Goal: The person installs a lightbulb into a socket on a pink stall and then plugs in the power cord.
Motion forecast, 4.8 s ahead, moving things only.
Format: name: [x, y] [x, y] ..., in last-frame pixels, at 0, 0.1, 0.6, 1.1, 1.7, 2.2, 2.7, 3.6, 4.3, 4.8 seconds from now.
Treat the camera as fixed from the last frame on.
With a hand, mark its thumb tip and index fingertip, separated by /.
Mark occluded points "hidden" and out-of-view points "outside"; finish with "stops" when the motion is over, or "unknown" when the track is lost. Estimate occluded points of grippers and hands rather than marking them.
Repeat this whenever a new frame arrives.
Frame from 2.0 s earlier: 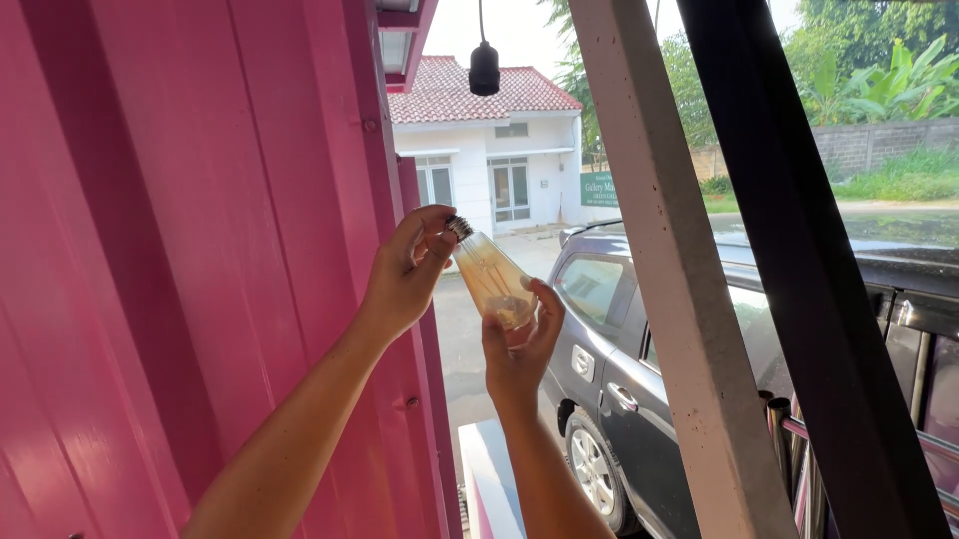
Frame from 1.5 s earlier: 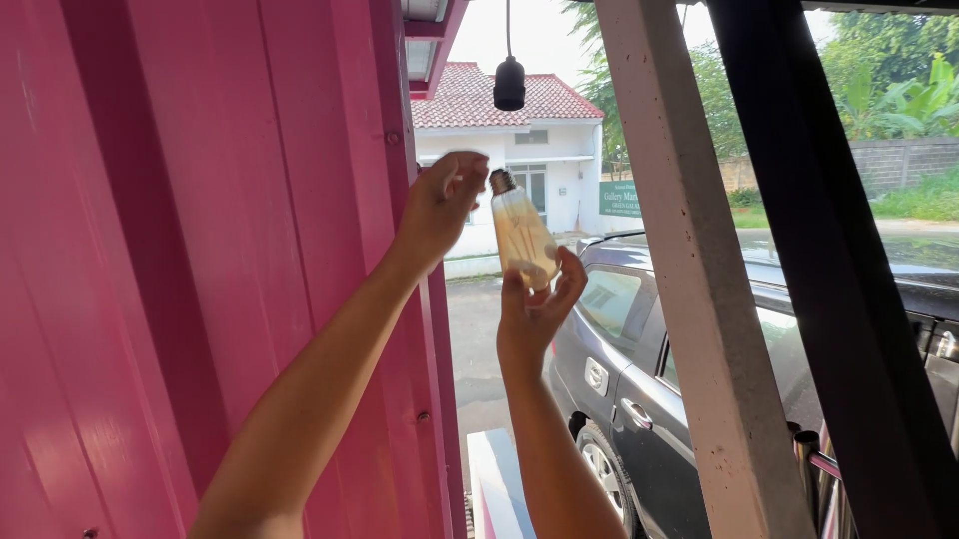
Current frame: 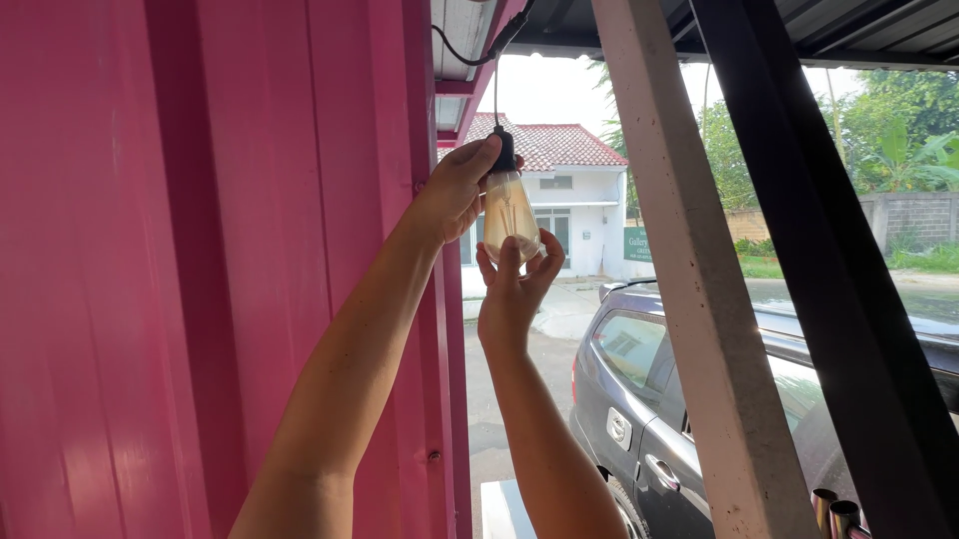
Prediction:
left hand: [493, 137]/[511, 145] [490, 138]/[509, 145] [485, 139]/[506, 145] [487, 142]/[504, 145] [486, 140]/[501, 141] [486, 144]/[504, 147] [489, 142]/[509, 146] [497, 129]/[512, 140] [520, 131]/[525, 153] [519, 136]/[524, 158]
right hand: [507, 241]/[541, 229] [515, 242]/[534, 230] [533, 240]/[489, 233] [534, 239]/[496, 226] [539, 221]/[486, 214] [516, 245]/[513, 230] [529, 245]/[511, 235] [531, 234]/[494, 228] [540, 223]/[486, 218] [534, 225]/[485, 225]

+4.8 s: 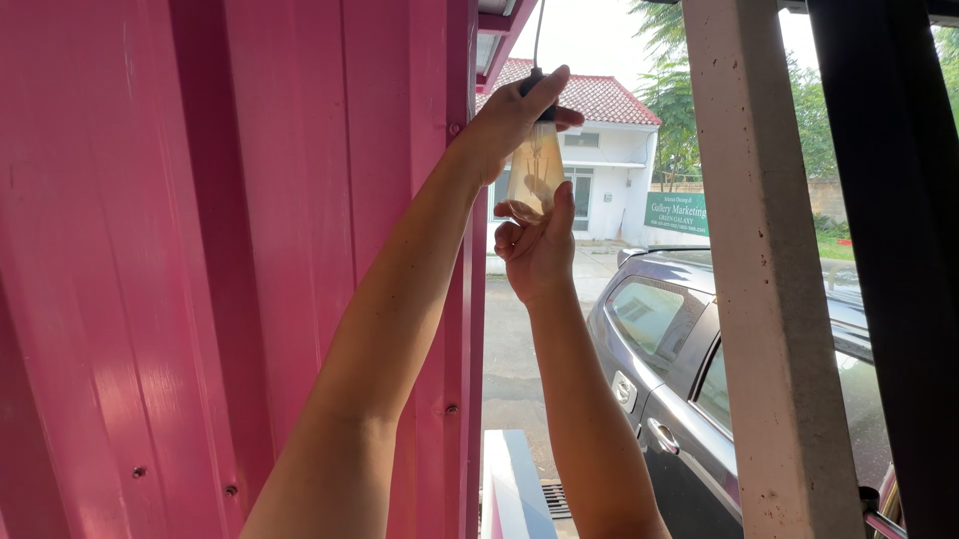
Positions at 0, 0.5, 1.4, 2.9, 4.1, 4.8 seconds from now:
left hand: [564, 83]/[565, 109] [542, 158]/[528, 154] [552, 172]/[532, 161] [544, 157]/[556, 164] [557, 175]/[520, 160] [549, 165]/[548, 166]
right hand: [572, 184]/[518, 181] [574, 165]/[542, 189] [514, 92]/[508, 108] [525, 71]/[514, 82] [519, 84]/[519, 98] [524, 76]/[514, 88]

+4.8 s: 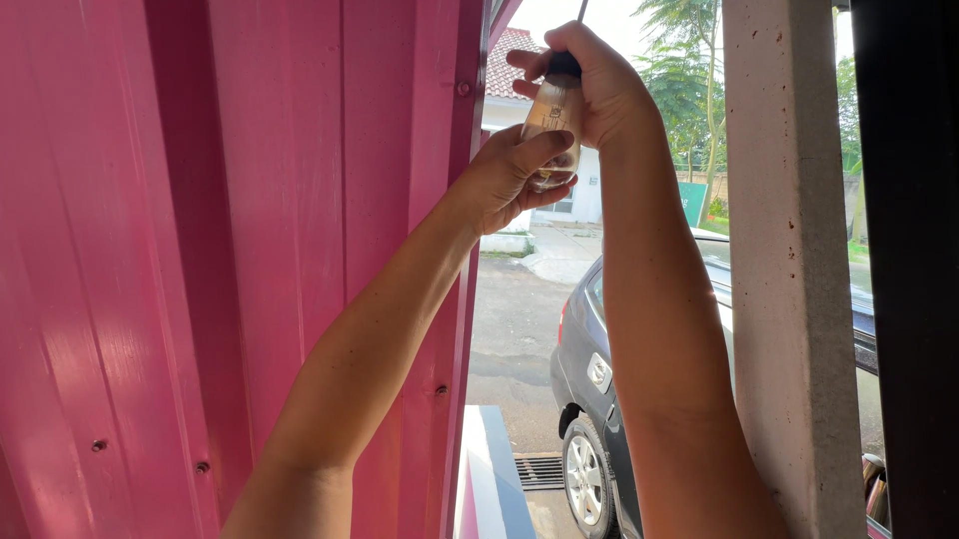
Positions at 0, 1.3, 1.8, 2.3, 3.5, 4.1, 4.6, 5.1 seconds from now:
black pendant bulb socket: [565, 61] [556, 59] [582, 50] [568, 56] [560, 61] [578, 50] [572, 63] [570, 65]
left hand: [571, 136]/[564, 138] [579, 152]/[533, 131] [548, 121]/[567, 140] [553, 122]/[568, 135] [573, 143]/[549, 127] [558, 122]/[580, 136] [585, 138]/[572, 136] [592, 149]/[550, 137]
right hand: [552, 31]/[539, 45] [545, 41]/[540, 53] outside/[549, 27] [558, 27]/[524, 48] [550, 35]/[539, 64] [592, 10]/[537, 39] [559, 39]/[545, 61] [558, 39]/[550, 60]

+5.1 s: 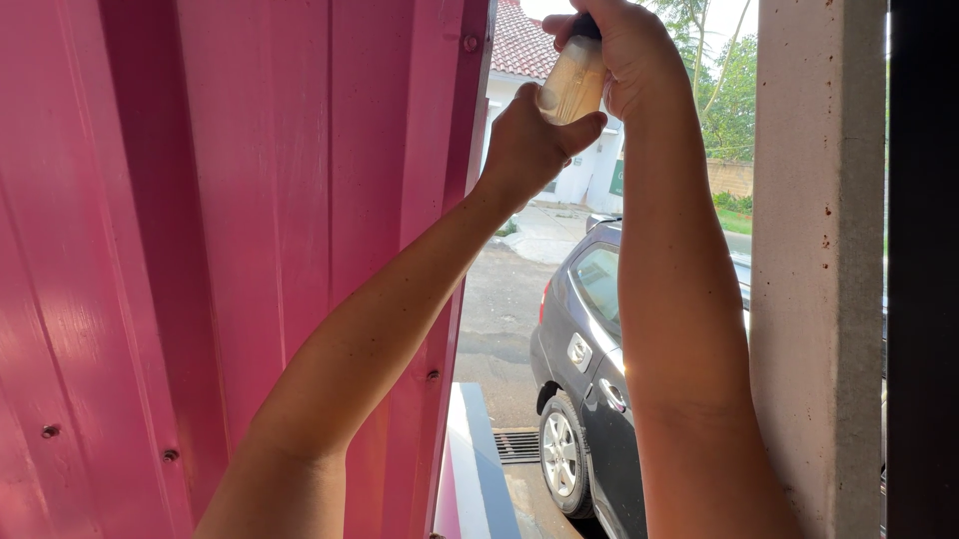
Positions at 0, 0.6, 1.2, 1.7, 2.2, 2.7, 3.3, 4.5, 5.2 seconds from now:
amber glass light bulb: [571, 87] [571, 90] [582, 96] [580, 95] [575, 89] [567, 91] [570, 101] [598, 131] hidden
black pendant bulb socket: [586, 25] [582, 27] [605, 12] [596, 20] [591, 21] [583, 23] [585, 28] hidden hidden
left hand: [606, 121]/[559, 107] [600, 118]/[557, 105] [560, 75]/[580, 107] [599, 97]/[591, 109] [600, 103]/[577, 111] [586, 104]/[563, 106] [586, 111]/[574, 111] [429, 447]/[451, 397] outside
right hand: outside/[563, 19] outside/[562, 20] outside outside/[565, 17] outside/[558, 18] outside/[555, 17] outside/[557, 17] [609, 263]/[581, 238] outside

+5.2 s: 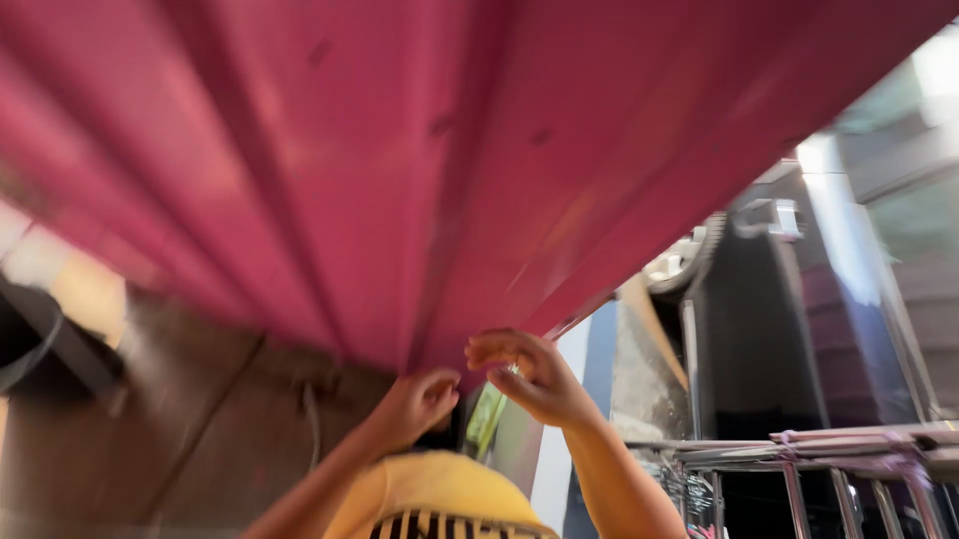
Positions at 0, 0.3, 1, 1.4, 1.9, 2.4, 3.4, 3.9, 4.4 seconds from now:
left hand: [455, 397]/[455, 384] [432, 480]/[427, 460] [337, 501]/[334, 481] outside outside outside outside outside outside
right hand: [497, 368]/[479, 342] [444, 457]/[429, 434] [331, 502]/[314, 483] outside outside outside outside outside outside

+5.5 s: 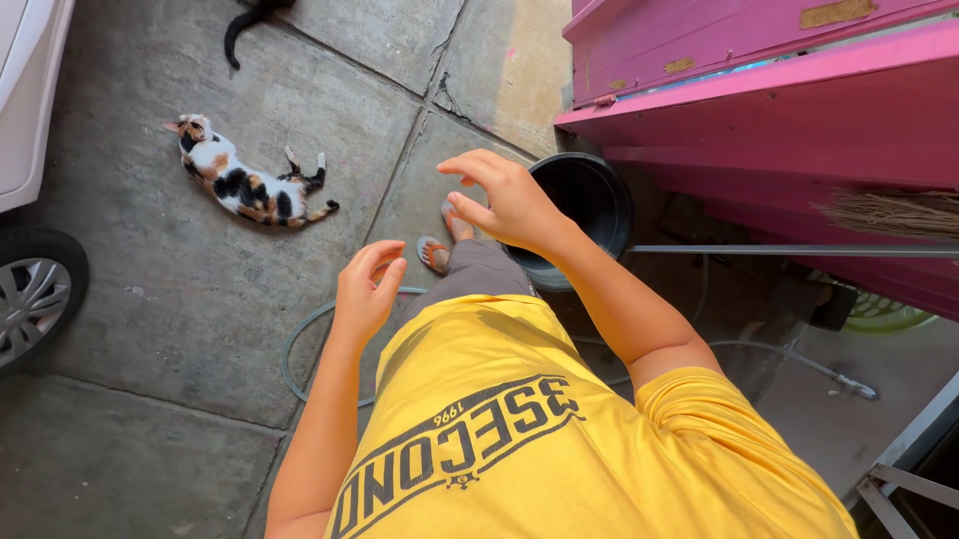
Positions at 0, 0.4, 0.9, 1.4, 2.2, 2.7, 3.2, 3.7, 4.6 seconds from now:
pink metal door: [734, 37] [734, 37] [734, 37] [734, 37] outside outside outside outside outside
left hand: [398, 259]/[398, 244] [394, 101]/[394, 88] outside outside outside outside outside outside outside
right hand: [451, 201]/[441, 171] [481, 74]/[475, 37] outside outside outside outside outside outside outside

